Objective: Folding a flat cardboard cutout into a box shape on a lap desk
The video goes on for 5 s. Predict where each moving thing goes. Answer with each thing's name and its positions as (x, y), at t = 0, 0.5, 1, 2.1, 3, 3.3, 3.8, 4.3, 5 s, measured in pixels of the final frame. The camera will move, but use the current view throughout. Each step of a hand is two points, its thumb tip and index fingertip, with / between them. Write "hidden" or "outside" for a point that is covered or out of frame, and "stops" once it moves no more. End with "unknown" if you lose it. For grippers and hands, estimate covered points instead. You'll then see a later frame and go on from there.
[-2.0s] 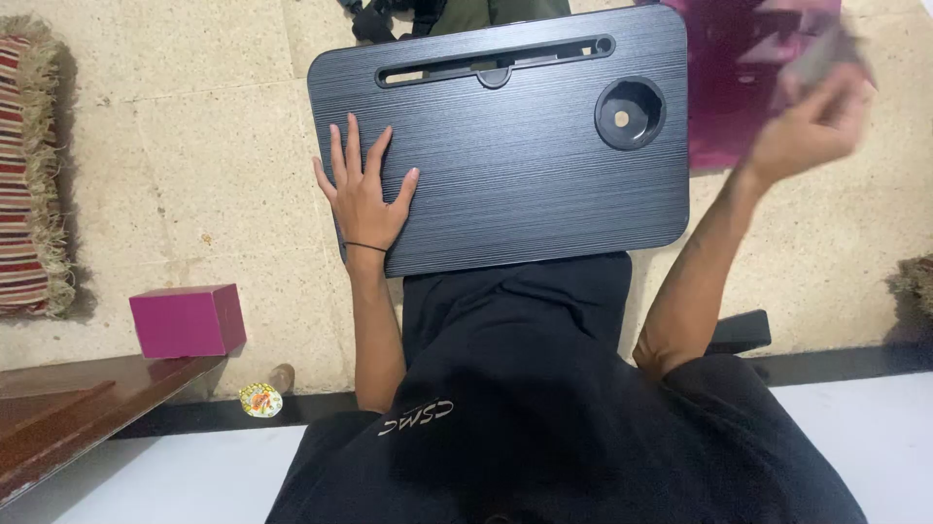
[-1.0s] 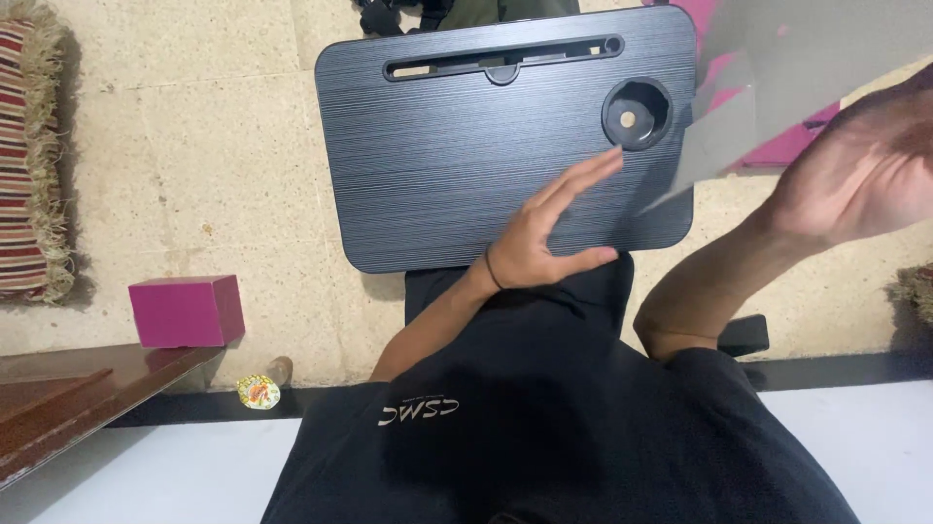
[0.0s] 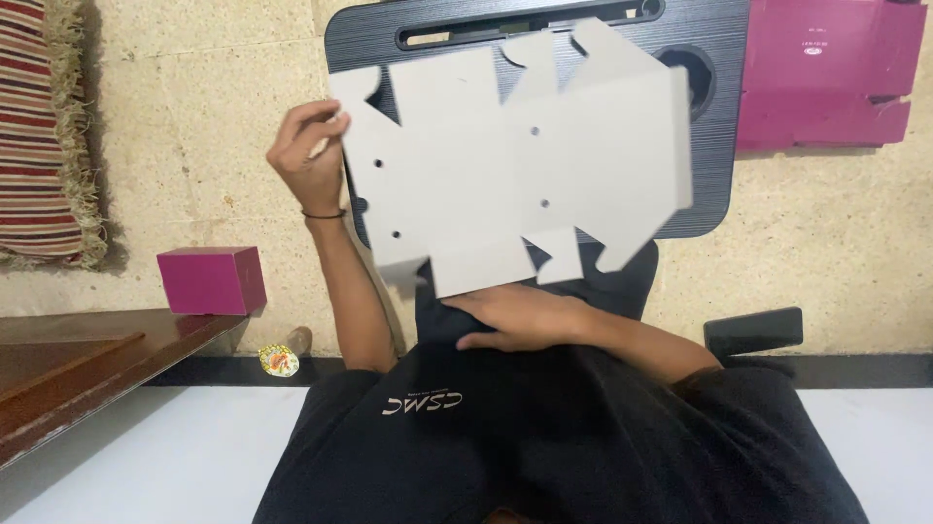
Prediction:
gray and magenta cardboard box cutout: (513, 167) (459, 140) (437, 135) (421, 136) stops
left hand: (345, 109)/(347, 120) (324, 141)/(317, 115) (525, 209)/(524, 153) (570, 195)/(557, 150) (559, 185)/(566, 137) (559, 183)/(565, 136) (560, 182)/(555, 149) (559, 185)/(551, 147) (556, 189)/(552, 152)
right hand: (456, 348)/(446, 309) (617, 159)/(639, 131) (574, 188)/(592, 168) (579, 163)/(568, 154) (575, 188)/(586, 187) (572, 203)/(585, 196) (580, 178)/(564, 149) (578, 178)/(569, 138) (571, 144)/(568, 105)

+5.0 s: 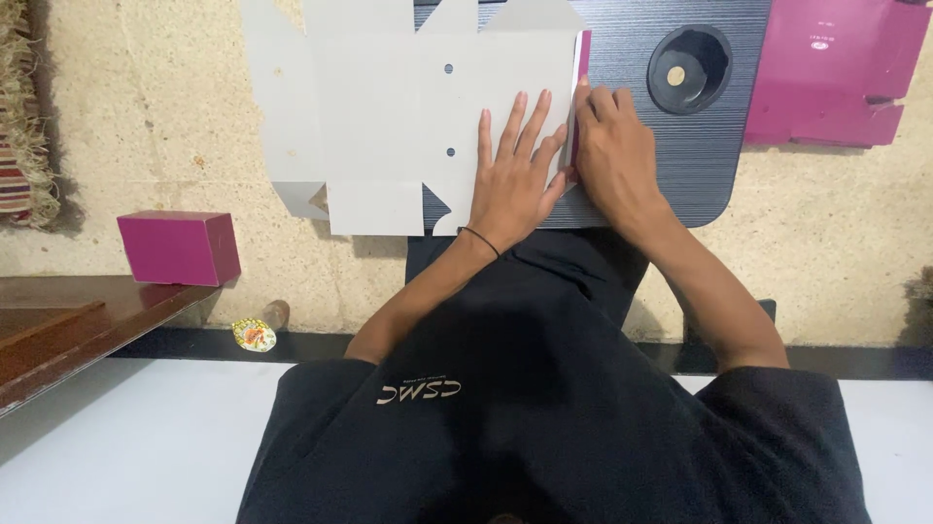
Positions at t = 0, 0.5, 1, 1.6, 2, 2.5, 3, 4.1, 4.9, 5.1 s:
gray and magenta cardboard box cutout: (426, 106) (425, 106) (425, 106) (426, 105) (426, 105) (425, 106) (425, 108) (434, 124) stops
left hand: (563, 171)/(563, 131) (566, 169)/(555, 143) (567, 169)/(559, 136) (572, 167)/(565, 132) (569, 167)/(572, 117) (567, 165)/(576, 116) (563, 162)/(577, 116) (569, 193)/(581, 143) stops
right hand: (582, 124)/(583, 81) (588, 89)/(587, 43) (571, 78)/(591, 28) (590, 55)/(596, 25) (582, 63)/(600, 59) (580, 118)/(602, 128) (580, 160)/(600, 165) (585, 97)/(607, 106) (593, 84)/(622, 102) (594, 94)/(620, 111)

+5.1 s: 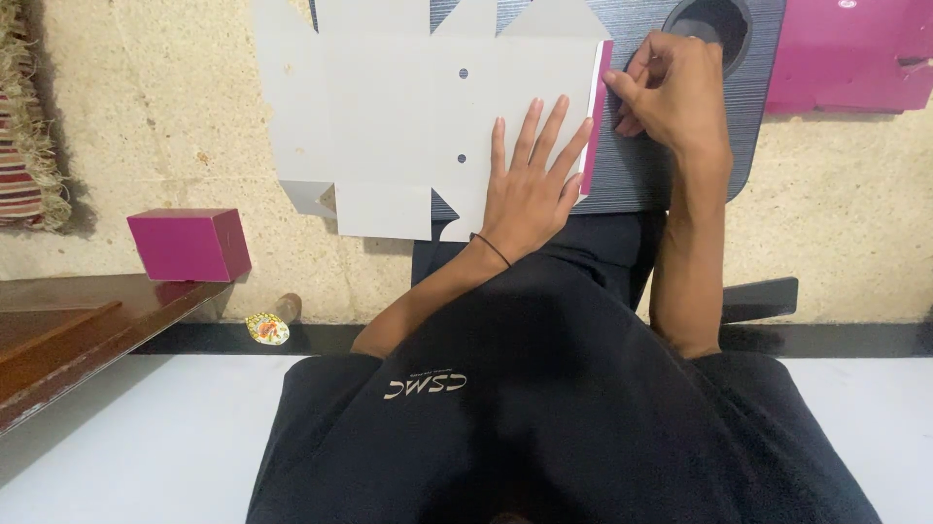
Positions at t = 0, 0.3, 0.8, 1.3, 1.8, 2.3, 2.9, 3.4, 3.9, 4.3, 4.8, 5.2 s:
left hand: (579, 175)/(592, 120) (580, 174)/(592, 120) (578, 173)/(591, 119) (579, 175)/(591, 120) (579, 175)/(593, 118) (581, 175)/(587, 128) (592, 173)/(558, 48) (591, 159)/(556, 47) (553, 140)/(551, 66) (496, 217)/(538, 113) (541, 204)/(535, 88) (542, 140)/(545, 85)
right hand: (602, 71)/(631, 88) (599, 93)/(627, 109) (586, 153)/(614, 153) (602, 80)/(601, 52) (604, 55)/(610, 31) (600, 60)/(601, 51) (605, 96)/(592, 50) (607, 103)/(597, 39) (592, 117)/(606, 45) (580, 167)/(608, 40) (579, 153)/(607, 43) (585, 147)/(607, 139)

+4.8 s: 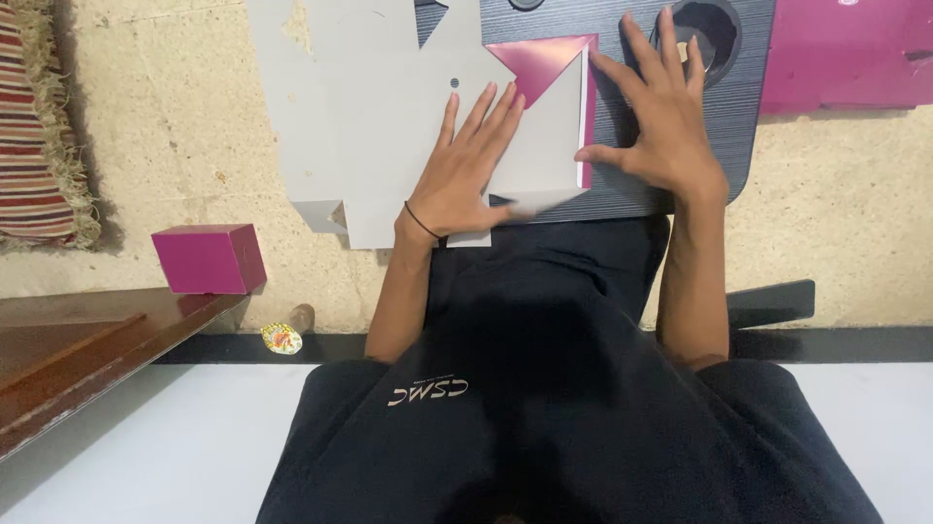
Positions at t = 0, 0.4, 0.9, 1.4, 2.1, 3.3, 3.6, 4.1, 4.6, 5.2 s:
gray and magenta cardboard box cutout: (432, 124) (432, 123) (430, 124) (430, 124) (431, 124) (450, 128) (447, 129) (450, 127) stops
left hand: (533, 211)/(523, 99) (534, 149)/(533, 96) (542, 182)/(532, 99) (503, 195)/(525, 107) (538, 186)/(531, 102) (541, 168)/(554, 99) (548, 163)/(556, 97) (539, 171)/(539, 100) (508, 110)/(467, 18) (487, 112)/(502, 50)
right hand: (568, 160)/(592, 53) (575, 154)/(597, 146) (561, 175)/(597, 146) (562, 180)/(593, 143) (559, 182)/(599, 132) (543, 127)/(575, 57) (541, 123)/(562, 50) (533, 132)/(548, 58) stops

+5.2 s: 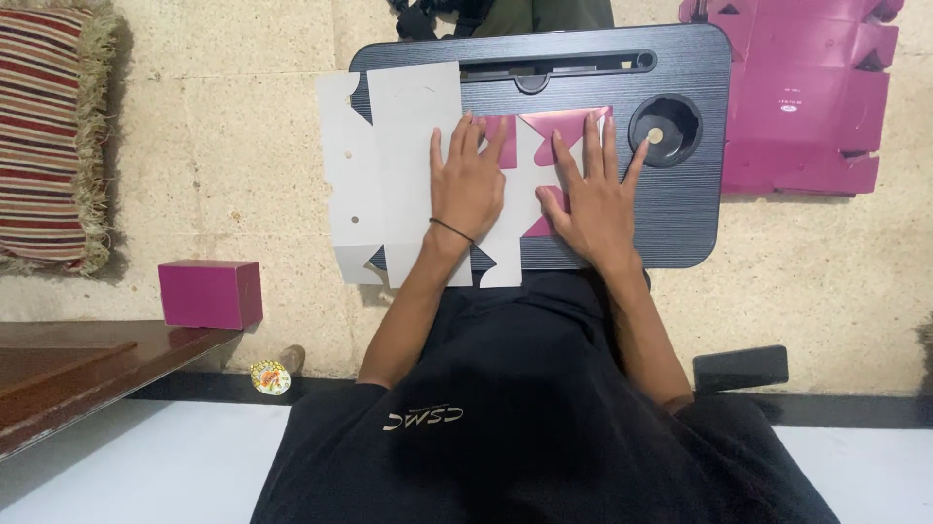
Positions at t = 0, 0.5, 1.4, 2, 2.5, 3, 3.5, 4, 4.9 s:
gray and magenta cardboard box cutout: (466, 178) (468, 178) (475, 173) (473, 172) (489, 168) (504, 165) stops
left hand: (493, 171)/(509, 124) (505, 174)/(502, 119) (522, 192)/(510, 137) (521, 192)/(510, 136) (535, 188)/(525, 133) (546, 184)/(536, 131) (498, 190)/(533, 147) (536, 205)/(531, 143) (534, 205)/(530, 146)

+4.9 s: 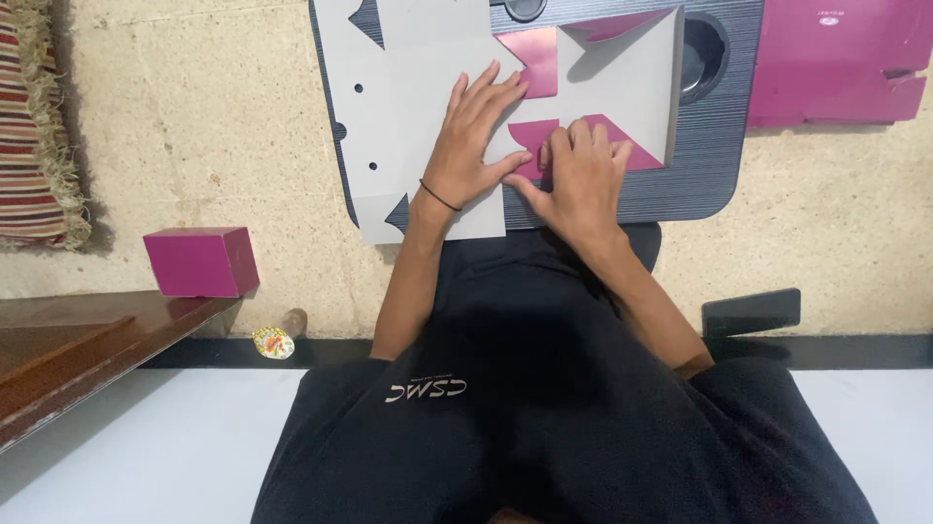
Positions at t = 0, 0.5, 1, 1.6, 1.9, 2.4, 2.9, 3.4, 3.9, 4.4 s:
gray and magenta cardboard box cutout: (499, 114) (500, 112) (500, 112) (501, 113) (501, 113) (501, 112) (501, 110) (559, 96) (560, 86) (561, 84)
left hand: (534, 155)/(528, 84) (538, 153)/(530, 88) (515, 177)/(533, 98) (538, 175)/(541, 88) (543, 176)/(540, 89) (542, 178)/(535, 48) (540, 161)/(537, 45) (506, 248)/(523, 151) (509, 206)/(519, 179) (490, 146)/(465, 101)
right hand: (504, 175)/(551, 162) (544, 172)/(561, 165) (565, 175)/(567, 165) (558, 175)/(563, 157) (554, 176)/(563, 158) (535, 195)/(559, 160) (524, 182)/(552, 143) (580, 163)/(596, 142) (569, 177)/(565, 158) (549, 151)/(567, 126)

